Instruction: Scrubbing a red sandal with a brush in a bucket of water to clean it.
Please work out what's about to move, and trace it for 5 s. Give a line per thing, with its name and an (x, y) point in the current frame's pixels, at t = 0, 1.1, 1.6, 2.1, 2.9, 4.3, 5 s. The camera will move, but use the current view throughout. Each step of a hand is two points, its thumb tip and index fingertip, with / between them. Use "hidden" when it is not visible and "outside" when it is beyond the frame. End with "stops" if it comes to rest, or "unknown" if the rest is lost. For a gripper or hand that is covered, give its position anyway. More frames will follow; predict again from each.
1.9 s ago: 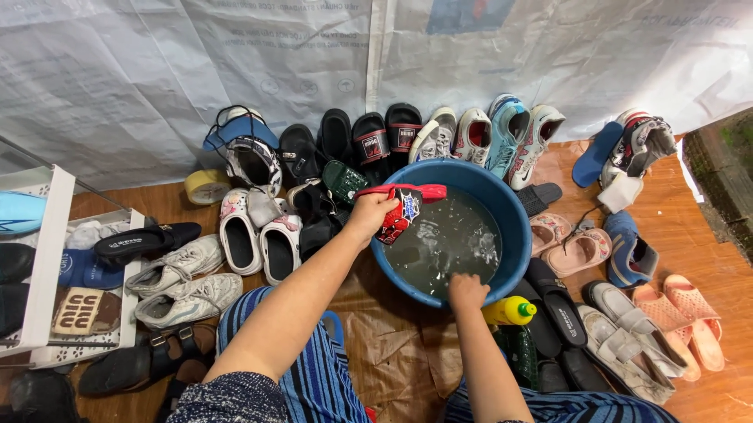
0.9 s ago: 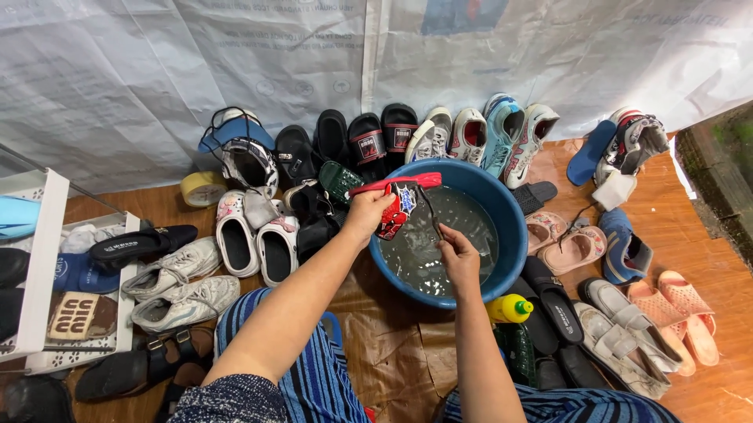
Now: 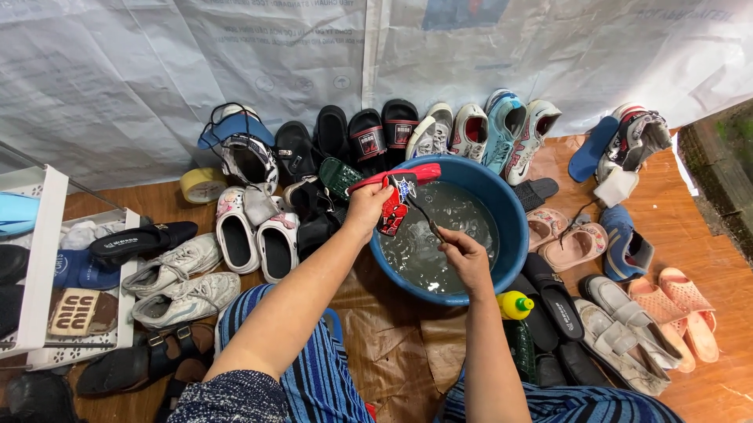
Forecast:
thin dark scrubbing brush: (427, 220) (423, 217) (417, 211) (436, 274) (423, 217) (447, 239) (437, 228)
left hand: (391, 189)/(392, 184) (397, 193)/(395, 189) (393, 185)/(390, 182) (382, 194)/(376, 184) (400, 212)/(401, 195) (400, 214)/(397, 197) (385, 187)/(392, 192)
right hand: (442, 248)/(441, 230) (433, 240)/(431, 224) (434, 240)/(432, 223) (451, 279)/(449, 278) (437, 241)/(434, 223) (461, 262)/(456, 249) (445, 248)/(441, 231)

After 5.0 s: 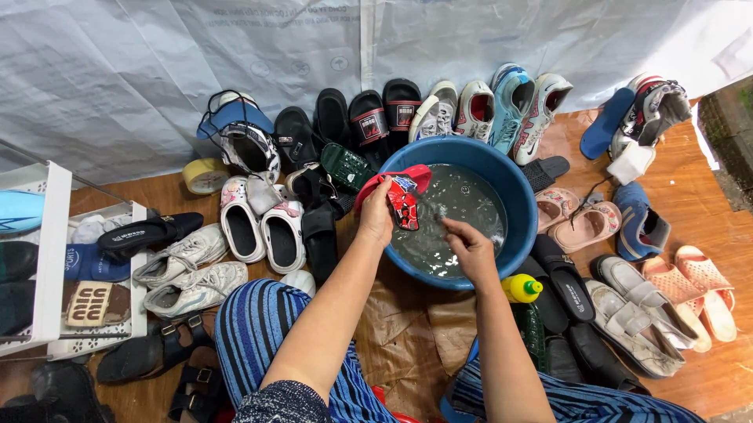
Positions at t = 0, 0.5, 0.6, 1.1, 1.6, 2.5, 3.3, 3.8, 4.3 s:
red sandal: (400, 192) (397, 188) (400, 190) (410, 193) (413, 194) (417, 192) (410, 191) (415, 199) (418, 198)
thin dark scrubbing brush: (442, 217) (434, 216) (436, 216) (432, 226) (439, 212) (441, 212) (457, 207) (468, 206) (466, 240)
left hand: (388, 177)/(395, 181) (376, 169)/(390, 177) (376, 170)/(393, 179) (390, 172)/(411, 186) (417, 203)/(413, 192) (417, 202)/(414, 198) (411, 202)/(410, 196) (414, 203)/(411, 200) (420, 204)/(416, 199)
right hand: (450, 238)/(447, 220) (455, 242)/(452, 228) (454, 242)/(452, 227) (446, 243)/(445, 228) (454, 240)/(451, 223) (454, 235)/(451, 218) (466, 239)/(465, 222) (475, 233)/(475, 215) (479, 253)/(475, 250)

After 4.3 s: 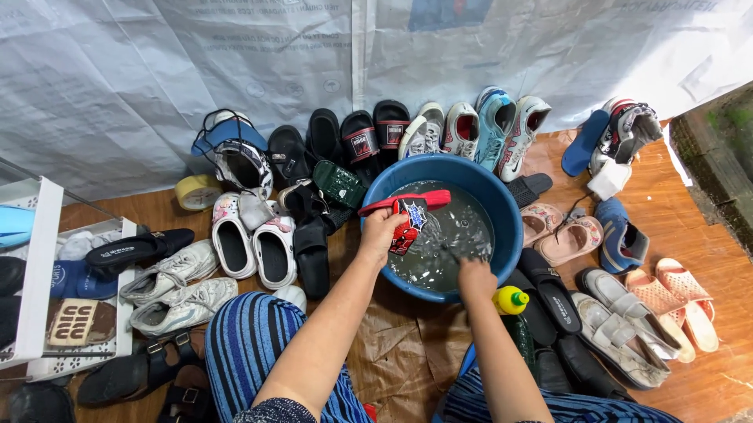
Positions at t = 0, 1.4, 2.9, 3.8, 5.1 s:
red sandal: (406, 213) (395, 205) (412, 203) (394, 207) (430, 219)
thin dark scrubbing brush: (453, 254) (428, 220) (474, 218) (431, 220) (468, 187)
left hand: (407, 218)/(403, 214) (398, 218)/(399, 207) (397, 220)/(397, 212) (388, 216)/(387, 215) (401, 228)/(373, 212)
right hand: (466, 266)/(462, 264) (445, 247)/(441, 230) (475, 241)/(478, 224) (443, 244)/(438, 223) (462, 220)/(468, 202)

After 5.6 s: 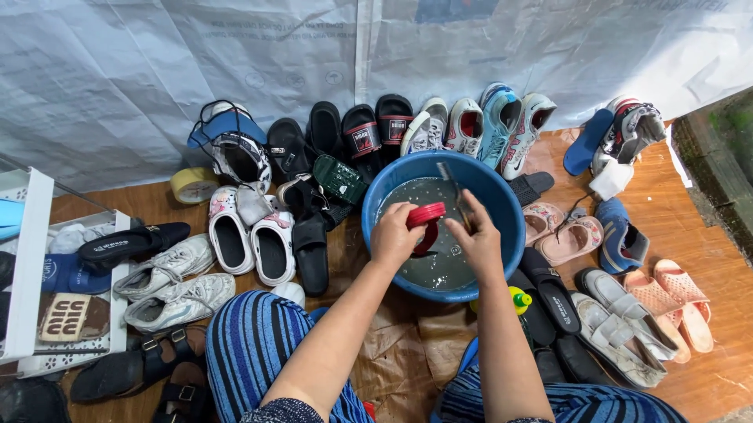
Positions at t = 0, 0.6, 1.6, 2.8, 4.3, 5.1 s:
red sandal: (425, 220) (409, 217) (411, 212) (420, 211) (403, 210) (406, 205)
thin dark scrubbing brush: (454, 192) (445, 243) (435, 218) (462, 229) (427, 228) (445, 217)
left hand: (423, 231)/(417, 210) (412, 224)/(401, 209) (410, 220)/(401, 204) (412, 224)/(408, 201) (384, 212)/(378, 205) (382, 208)/(381, 201)
right hand: (447, 223)/(464, 193) (447, 258)/(444, 243) (451, 241)/(447, 225) (467, 250)/(467, 241) (437, 252)/(434, 231) (453, 251)/(453, 232)

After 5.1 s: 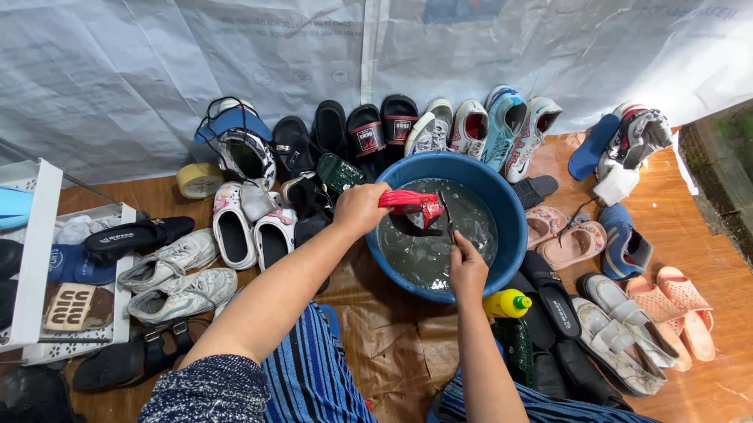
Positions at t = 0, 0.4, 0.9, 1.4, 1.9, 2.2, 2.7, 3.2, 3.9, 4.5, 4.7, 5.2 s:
red sandal: (411, 204) (415, 203) (412, 197) (411, 197) (412, 195) (411, 196) (408, 194) (407, 197) (407, 193) stops
thin dark scrubbing brush: (448, 217) (458, 217) (446, 246) (448, 215) (462, 233) (427, 269) (440, 214) (454, 211) (438, 275) (435, 217) stops
left hand: (386, 207)/(385, 200) (387, 208)/(389, 196) (384, 206)/(384, 192) (387, 205)/(383, 196) (386, 203)/(383, 193) (385, 204)/(383, 193) (386, 203)/(382, 194) (384, 203)/(378, 193) (383, 200)/(382, 185) (381, 198)/(381, 185) (381, 198)/(381, 186) (382, 195)/(387, 178)
right hand: (456, 251)/(456, 232) (462, 247)/(463, 232) (454, 268)/(452, 257) (456, 248)/(457, 229) (469, 261)/(468, 245) (444, 282)/(437, 275) (449, 247)/(449, 226) (461, 248)/(461, 228) (459, 281)/(455, 283) (434, 250)/(436, 232) stops

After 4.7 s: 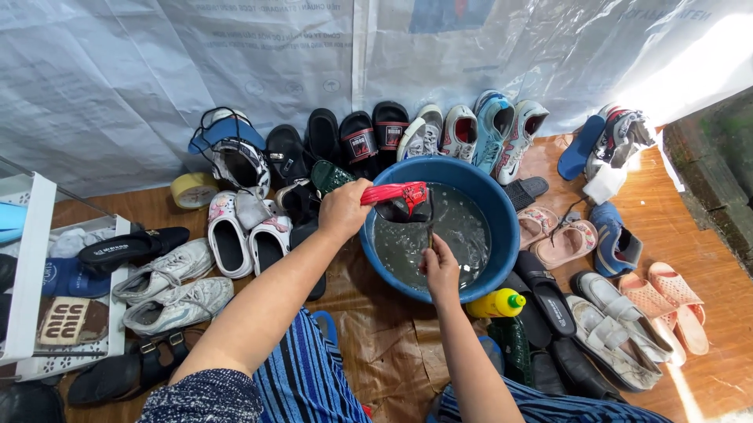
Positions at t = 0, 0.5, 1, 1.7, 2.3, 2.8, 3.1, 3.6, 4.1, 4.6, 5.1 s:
red sandal: (395, 195) (398, 193) (399, 191) (396, 196) (389, 195) (386, 195) (386, 196) (392, 196) (393, 197) (384, 188) (379, 191)
thin dark scrubbing brush: (431, 220) (426, 221) (429, 218) (435, 222) (432, 260) (429, 214) (424, 214) (445, 209) (441, 217) (442, 255) (419, 213)
left hand: (371, 203)/(371, 191) (372, 200)/(376, 183) (371, 201)/(374, 183) (373, 204)/(370, 190) (364, 204)/(360, 188) (363, 203)/(357, 189) (363, 204)/(358, 188) (367, 203)/(368, 185) (369, 205)/(365, 188) (363, 196)/(352, 186) (360, 197)/(348, 193)
right hand: (428, 252)/(429, 236) (424, 254)/(424, 237) (433, 252)/(432, 233) (440, 249)/(437, 228) (443, 272)/(437, 264) (437, 245)/(435, 224) (436, 246)/(432, 224) (454, 241)/(452, 222) (444, 245)/(443, 230) (449, 268)/(444, 258) (430, 246)/(429, 227)

